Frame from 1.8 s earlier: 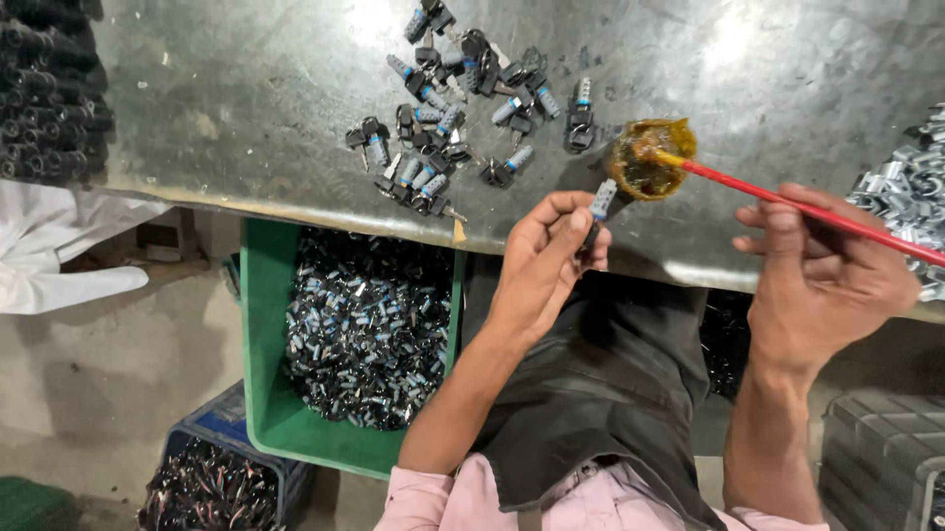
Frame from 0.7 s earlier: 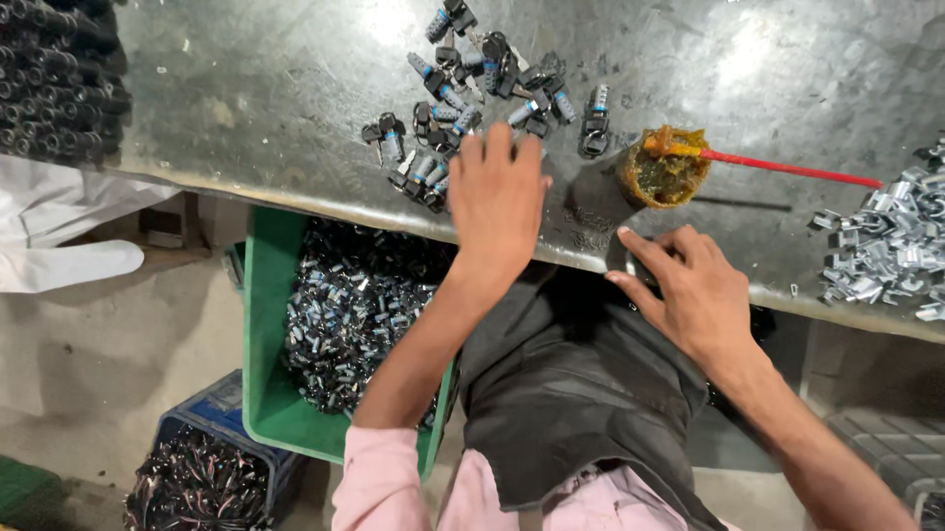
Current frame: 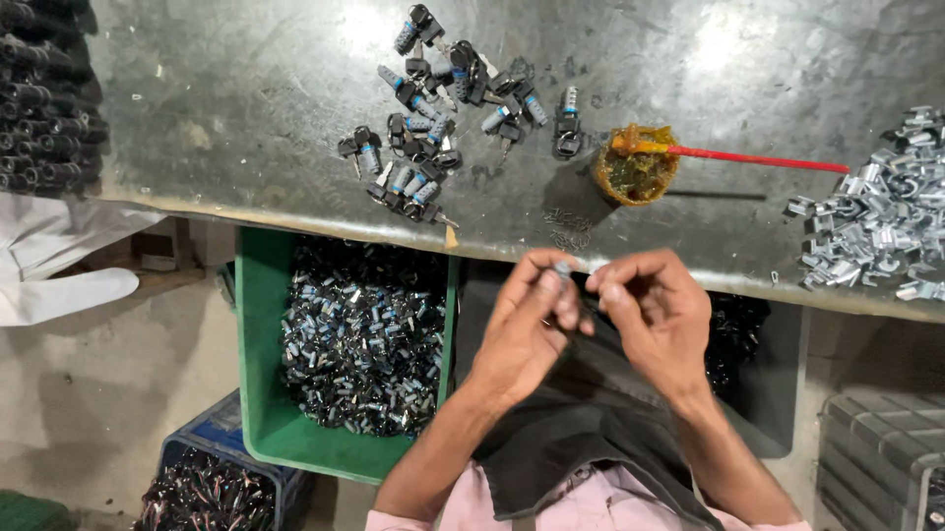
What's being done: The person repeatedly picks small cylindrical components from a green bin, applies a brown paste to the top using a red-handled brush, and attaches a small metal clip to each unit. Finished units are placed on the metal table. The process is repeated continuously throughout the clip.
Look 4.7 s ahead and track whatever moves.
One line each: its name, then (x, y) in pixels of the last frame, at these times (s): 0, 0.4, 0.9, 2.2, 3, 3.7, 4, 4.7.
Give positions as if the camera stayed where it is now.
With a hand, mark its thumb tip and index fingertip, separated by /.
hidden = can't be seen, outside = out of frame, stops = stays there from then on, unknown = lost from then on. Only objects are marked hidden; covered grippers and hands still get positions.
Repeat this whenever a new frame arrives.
red-handled brush: (734, 156) (734, 156) (734, 156) (734, 156) (769, 192) (726, 200) stops
grey lock cylinder with black keys: (560, 277) (444, 256) (493, 278) (555, 280) (560, 242) (478, 323) hidden hidden
grey lock cylinder with black keys: hidden hidden hidden hidden (493, 153) (493, 153) (493, 153) (548, 258)
left hand: (550, 272)/(564, 257) (444, 259)/(456, 236) (521, 278)/(519, 267) (541, 282)/(560, 272) (542, 247)/(551, 234) (473, 323)/(496, 296) (456, 257)/(437, 253) (533, 260)/(553, 236)
right hand: (609, 283)/(614, 273) (594, 285)/(591, 256) (546, 282)/(546, 264) (571, 291)/(580, 281) (821, 213)/(819, 206) (668, 253)/(667, 232) (626, 258)/(633, 217) (595, 295)/(606, 285)

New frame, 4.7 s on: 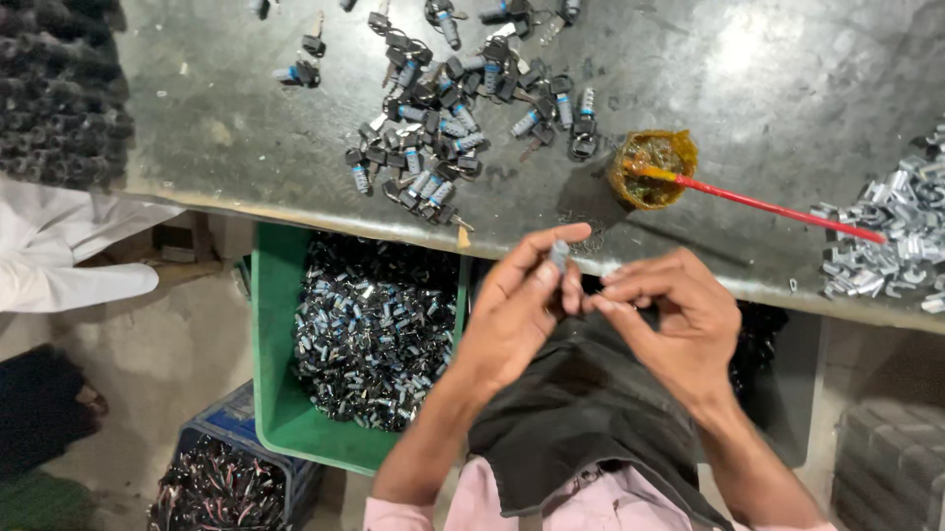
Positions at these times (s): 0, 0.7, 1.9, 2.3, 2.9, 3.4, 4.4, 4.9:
grey lock cylinder with black keys: (560, 261) (571, 277) hidden hidden hidden hidden hidden hidden
left hand: (545, 263)/(565, 239) (554, 285)/(570, 268) (326, 192)/(315, 170) outside (383, 190)/(304, 126) outside (426, 149)/(416, 129) (518, 129)/(506, 101)
right hand: (606, 299)/(618, 290) (706, 261)/(730, 216) (755, 232)/(742, 193) unknown

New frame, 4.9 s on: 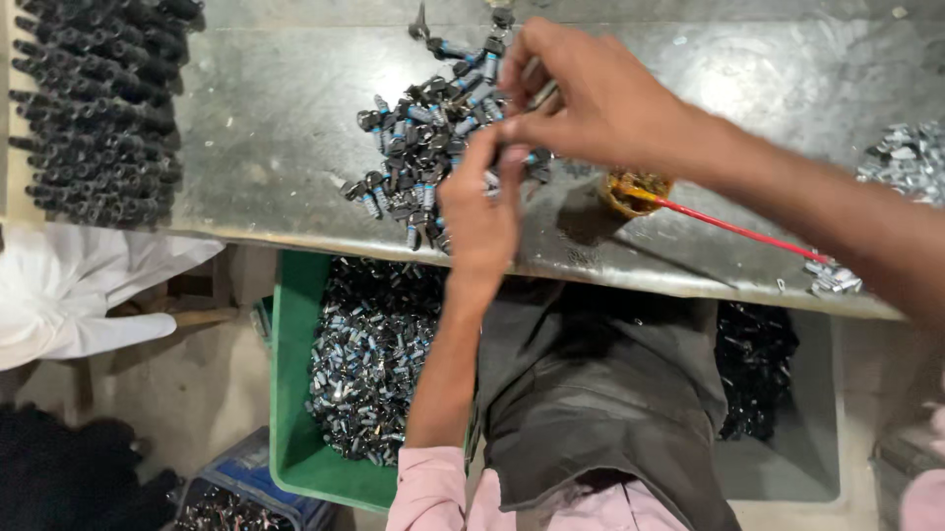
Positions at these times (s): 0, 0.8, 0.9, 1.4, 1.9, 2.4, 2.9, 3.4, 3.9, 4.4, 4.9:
red-handled brush: (727, 226) (727, 226) (727, 226) (727, 226) (727, 226) (727, 226) (727, 226) (727, 226) (750, 249) (716, 209) (716, 209)
grey lock cylinder with black keys: hidden (511, 300) (531, 307) (557, 309) hidden hidden hidden hidden hidden hidden hidden
grey lock cylinder with black keys: hidden hidden hidden hidden hidden (550, 293) (566, 301) (574, 312) (587, 238) hidden hidden
left hand: (517, 154)/(505, 133) (513, 301)/(532, 289) (529, 312)/(541, 289) (551, 319)/(562, 297) (503, 205)/(492, 193) (539, 289)/(550, 275) (552, 303)/(572, 291) (560, 314)/(581, 301) (567, 239)/(583, 236) (427, 318)/(432, 308) (417, 178)/(409, 170)
right hand: (495, 138)/(506, 89) (552, 293)/(550, 275) (562, 309)/(565, 297) (577, 322)/(584, 306) (589, 333)/(594, 337) (572, 308)/(585, 299) (579, 316)/(587, 302) (647, 303)/(667, 261) (786, 258)/(785, 258) (675, 280)/(667, 262) (615, 278)/(615, 250)

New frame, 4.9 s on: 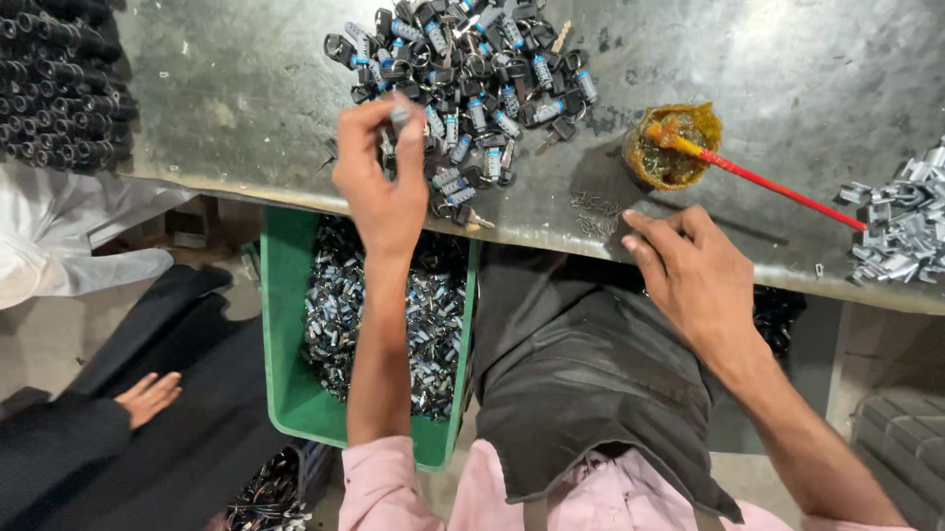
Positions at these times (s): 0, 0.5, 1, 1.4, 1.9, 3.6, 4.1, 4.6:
red-handled brush: (759, 178) (759, 178) (759, 178) (759, 178) (817, 236) (737, 203) stops
grey lock cylinder with black keys: (396, 127) (581, 287) (595, 288) (598, 292) (617, 208) hidden hidden hidden
left hand: (411, 129)/(400, 118) (570, 291)/(583, 267) (584, 299)/(600, 282) (579, 298)/(595, 279) (594, 210)/(611, 205) (439, 181)/(359, 97) (313, 91)/(296, 58) (361, 170)/(345, 164)
right hand: (629, 248)/(632, 217) (634, 299)/(641, 287) (611, 300)/(622, 290) (738, 239)/(718, 207) (863, 239)/(851, 239) unknown

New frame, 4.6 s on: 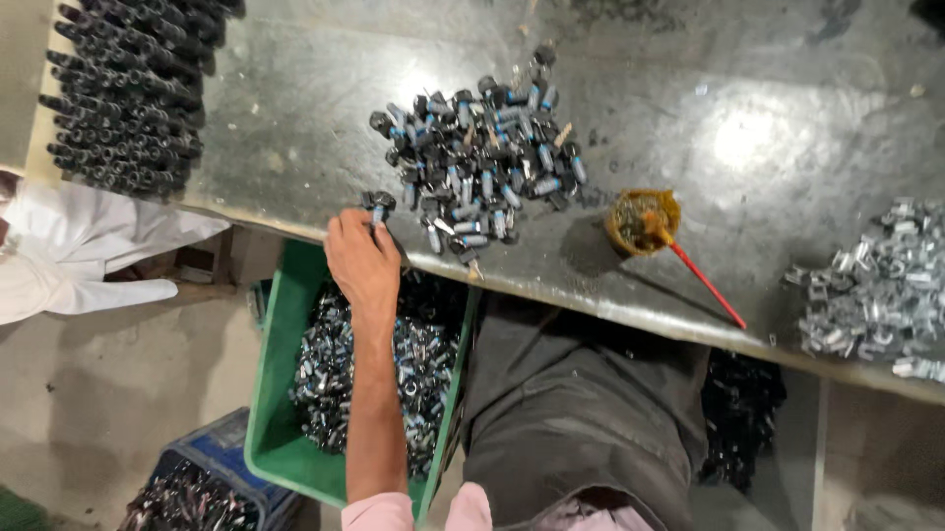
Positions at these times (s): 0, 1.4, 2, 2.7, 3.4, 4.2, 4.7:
red-handled brush: (698, 274) (698, 274) (698, 274) (698, 274) (766, 298) (714, 267) (714, 267)
grey lock cylinder with black keys: (378, 211) (501, 289) (564, 328) (569, 335) (601, 277) hidden hidden
left hand: (379, 221)/(366, 213) (504, 282)/(523, 272) (545, 325)/(560, 320) (549, 340)/(565, 325) (582, 274)/(600, 270) (452, 287)/(445, 274) (462, 239)/(448, 228)

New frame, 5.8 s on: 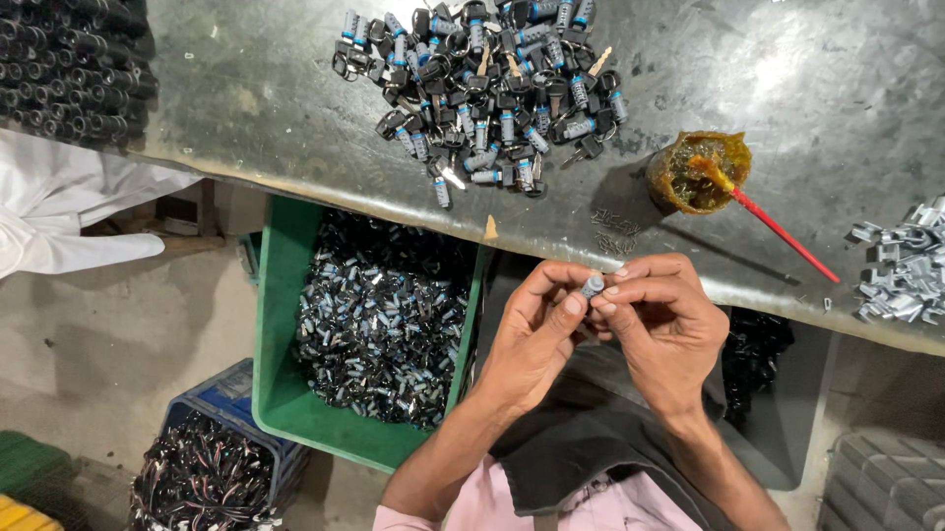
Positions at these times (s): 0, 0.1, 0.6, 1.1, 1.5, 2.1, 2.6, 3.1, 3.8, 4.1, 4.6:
red-handled brush: (771, 223) (771, 223) (840, 243) (840, 252) (768, 223) stops
grey lock cylinder with black keys: (591, 288) (592, 290) (613, 253) (632, 231) hidden hidden hidden hidden hidden hidden hidden
grey lock cylinder with black keys: (490, 177) (490, 177) (490, 177) (490, 177) (490, 177) (465, 194) (442, 209) (533, 284) (562, 246) (564, 260) (561, 217)
left hand: (575, 300)/(587, 284) (575, 300)/(590, 287) (596, 259)/(604, 242) (606, 233)/(624, 226) (436, 300)/(434, 281) (493, 198)/(485, 179) (451, 207)/(451, 200) (557, 277)/(565, 280) (580, 250)/(571, 252) (585, 263)/(577, 266) (568, 225)/(564, 214)
right hand: (605, 297)/(617, 289) (602, 304)/(621, 286) (849, 244)/(843, 239) (851, 245)/(844, 237) (643, 292)/(641, 263) (566, 274)/(574, 222) (559, 274)/(571, 222) (615, 293)/(620, 284) (596, 269)/(606, 248) (601, 277)/(605, 263) (609, 279)/(619, 273)

